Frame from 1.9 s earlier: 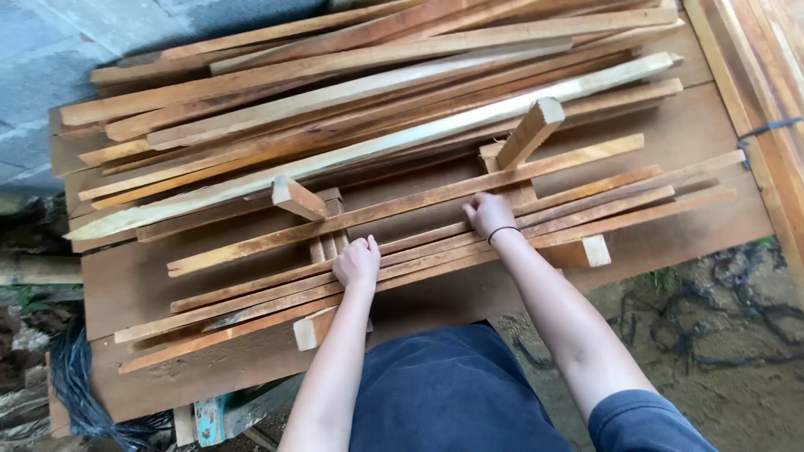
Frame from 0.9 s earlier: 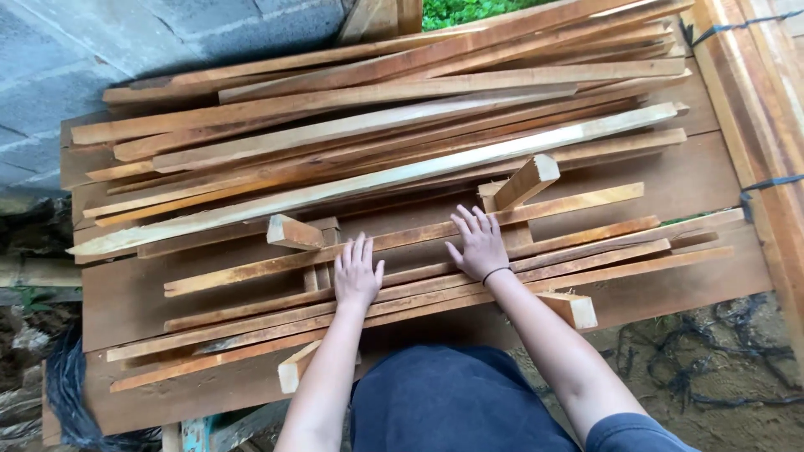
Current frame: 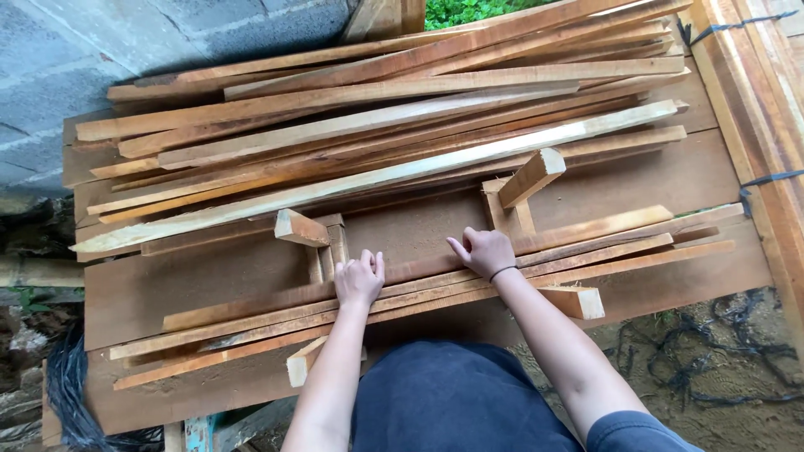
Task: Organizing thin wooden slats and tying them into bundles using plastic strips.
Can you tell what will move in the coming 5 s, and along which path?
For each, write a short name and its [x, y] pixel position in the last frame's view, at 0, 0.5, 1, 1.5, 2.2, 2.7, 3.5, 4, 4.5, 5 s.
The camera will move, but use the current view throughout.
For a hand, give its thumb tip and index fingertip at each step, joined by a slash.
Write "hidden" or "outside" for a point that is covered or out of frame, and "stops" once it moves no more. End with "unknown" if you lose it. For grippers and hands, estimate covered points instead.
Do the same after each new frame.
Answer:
short yellowish wooden slat: [417, 270] [418, 274] [418, 275] [417, 273] [416, 272] [417, 272] [416, 272] [412, 268] [405, 248] [406, 254]
long orange slat with dark stain: [426, 306] [426, 306] [426, 306] [427, 304] [424, 304] [427, 303] [427, 304] [422, 299] [418, 268] [415, 237]
pointed wooden slat with gray patch: [437, 294] [437, 294] [437, 294] [439, 292] [435, 291] [437, 293] [438, 294] [433, 287] [431, 258] hidden
left hand: [379, 257]/[369, 270] [377, 264]/[373, 278] [392, 281]/[383, 278] [406, 317]/[389, 267] [394, 317]/[387, 267] [391, 315]/[386, 268] [410, 311]/[392, 275] [374, 274]/[381, 293] [368, 261]/[379, 280] [359, 231]/[383, 251]
right hand: [450, 243]/[471, 248] [458, 248]/[473, 256] [450, 263]/[463, 263] [450, 309]/[441, 256] [452, 307]/[440, 257] [453, 305]/[442, 257] [455, 303]/[440, 255] [453, 306]/[439, 254] [447, 287]/[434, 240] [438, 253]/[436, 227]

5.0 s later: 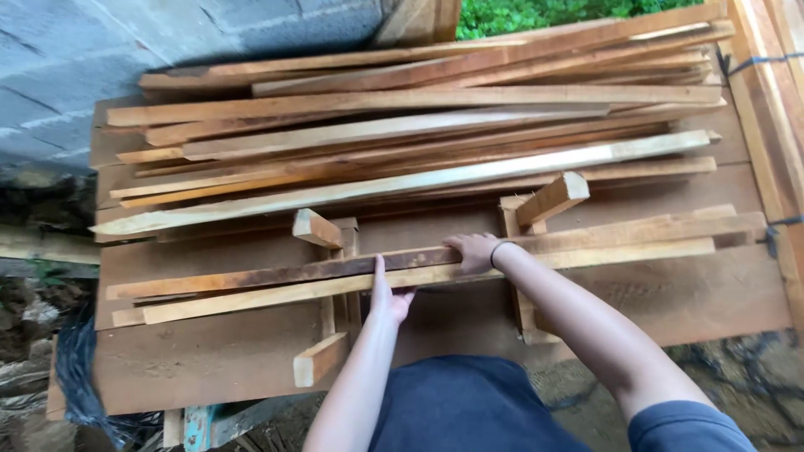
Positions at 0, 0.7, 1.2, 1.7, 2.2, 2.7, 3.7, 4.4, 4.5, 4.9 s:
short yellowish wooden slat: [421, 275] [417, 260] [429, 258] [432, 310] [437, 327] [428, 328] stops
long orange slat with dark stain: [430, 257] [418, 245] [434, 253] stops
left hand: [374, 247]/[395, 268] [377, 233]/[395, 247] [400, 281]/[393, 249] [392, 327]/[394, 301] [396, 341]/[399, 325] [407, 317]/[389, 332] [401, 310]/[390, 325] [403, 336]/[391, 320] [407, 348]/[398, 335] [386, 308]/[382, 297]
right hand: [452, 275]/[450, 247] [463, 268]/[450, 229] [475, 263]/[470, 240] [483, 311]/[483, 288] [470, 333]/[473, 316] [459, 313]/[478, 323] [466, 310]/[481, 313] [473, 327]/[483, 312] [477, 335]/[482, 319] [475, 301]/[480, 299]

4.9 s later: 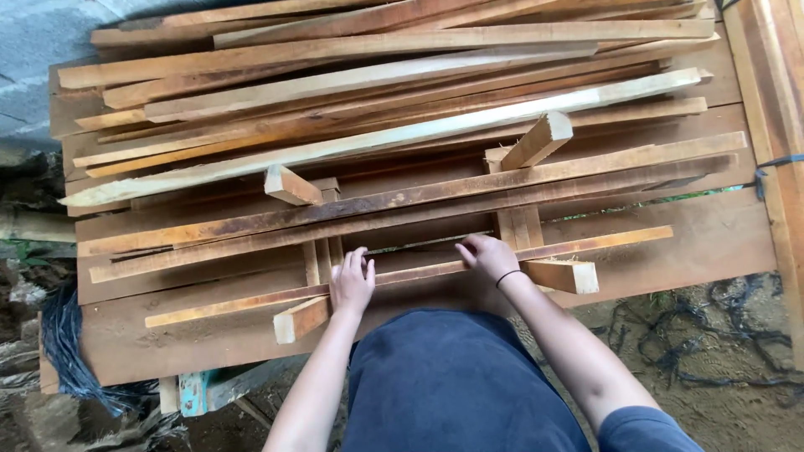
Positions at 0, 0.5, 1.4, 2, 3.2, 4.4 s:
long tan wooden slat: [411, 215] [409, 215] [419, 255] [419, 262] [409, 266] [412, 264]
left hand: [371, 262]/[366, 251] [362, 246]/[349, 219] [380, 265]/[369, 255] [371, 255]/[366, 268] [378, 256]/[367, 275] [366, 258]/[365, 232]
right hand: [460, 249]/[464, 248] [464, 224]/[470, 196] [456, 250]/[468, 239] [458, 243]/[472, 252] [448, 248]/[465, 256] [453, 239]/[460, 221]

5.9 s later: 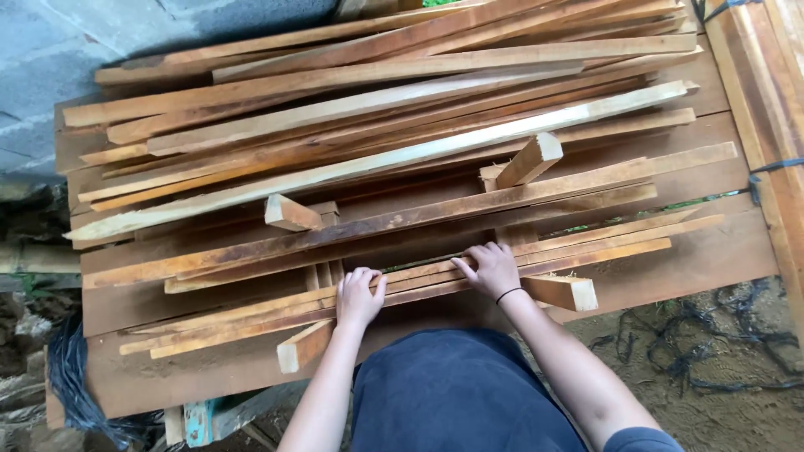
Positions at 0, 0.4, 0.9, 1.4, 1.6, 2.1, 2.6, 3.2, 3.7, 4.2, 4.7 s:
orange slat with dark edge: [412, 235] [412, 235] [412, 235] [412, 235] [412, 235] [412, 235] [412, 235] [412, 235] [418, 269] [417, 265] [415, 260]
left hand: [385, 279]/[379, 277] [381, 266]/[372, 287] [380, 274]/[373, 284] [384, 273]/[373, 279] [381, 276]/[373, 271] [381, 278]/[374, 273] [378, 270]/[373, 280] [369, 279]/[369, 254] [383, 268]/[375, 266] [377, 262]/[368, 271] [385, 262]/[373, 272]
right hand: [456, 262]/[466, 256] [453, 259]/[469, 267] [455, 255]/[472, 261] [453, 258]/[466, 256] [454, 258]/[465, 257] [453, 260]/[463, 255] [457, 257]/[471, 266] [452, 260]/[463, 235] [452, 255]/[466, 248] stops

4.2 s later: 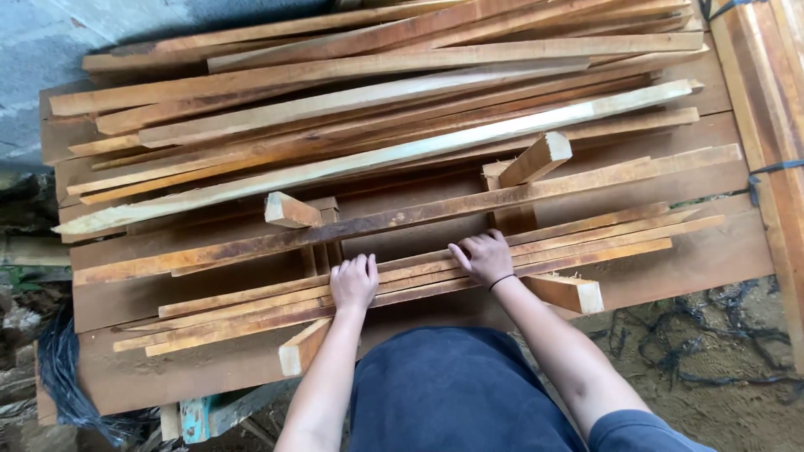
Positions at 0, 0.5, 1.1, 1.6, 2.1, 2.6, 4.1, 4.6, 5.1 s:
long orange slat with dark stain: [410, 216] [410, 216] [410, 216] [410, 216] [410, 216] [410, 216] [410, 216] [411, 207] [431, 287]
left hand: [374, 257]/[365, 267] [382, 258]/[370, 268] [378, 260]/[371, 270] [381, 260]/[375, 267] [382, 262]/[374, 255] [385, 264]/[374, 256] [414, 297]/[383, 256] [370, 229]/[365, 213] [381, 311]/[383, 289]
right hand: [451, 246]/[462, 248] [449, 246]/[462, 243] [446, 253]/[462, 250] [445, 250]/[458, 247] [447, 249]/[456, 240] [450, 249]/[458, 242] [439, 290]/[442, 240] [452, 214]/[454, 189] [482, 290]/[477, 268]

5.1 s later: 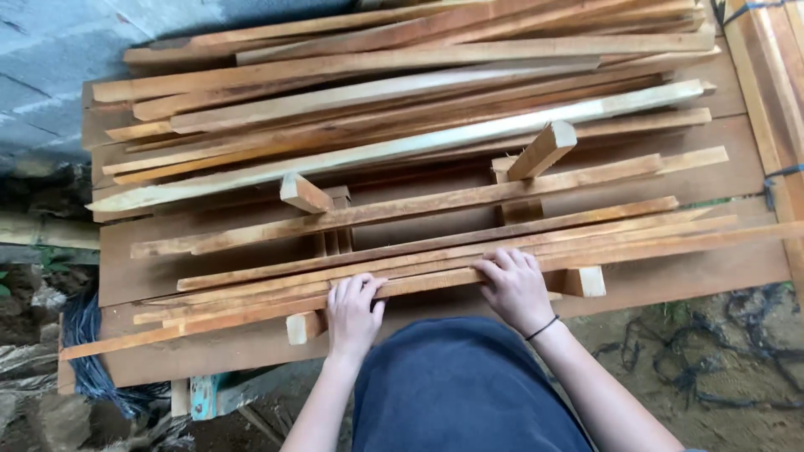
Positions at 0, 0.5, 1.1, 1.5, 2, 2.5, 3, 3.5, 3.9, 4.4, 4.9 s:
pointed wooden slat with gray patch: [425, 203] [425, 203] [425, 203] [425, 203] [425, 203] [425, 203] [425, 203] [425, 203] [419, 224] [418, 282] [420, 282]
left hand: [381, 306]/[384, 284] [382, 299]/[383, 284] [384, 304]/[384, 279] [378, 302]/[384, 285] [376, 302]/[379, 286] [377, 308]/[382, 283] [384, 306]/[389, 289] [391, 239]/[378, 223] [376, 250]/[370, 228] [382, 309]/[377, 292] [384, 299]/[386, 292]
right hand: [481, 287]/[477, 265] [466, 282]/[464, 267] [461, 288]/[460, 264] [461, 285]/[459, 275] [463, 284]/[460, 270] [457, 292]/[454, 264] [457, 293]/[455, 277] [440, 231]/[446, 208] [453, 237]/[455, 214] [476, 290]/[468, 270] [469, 288]/[469, 276]

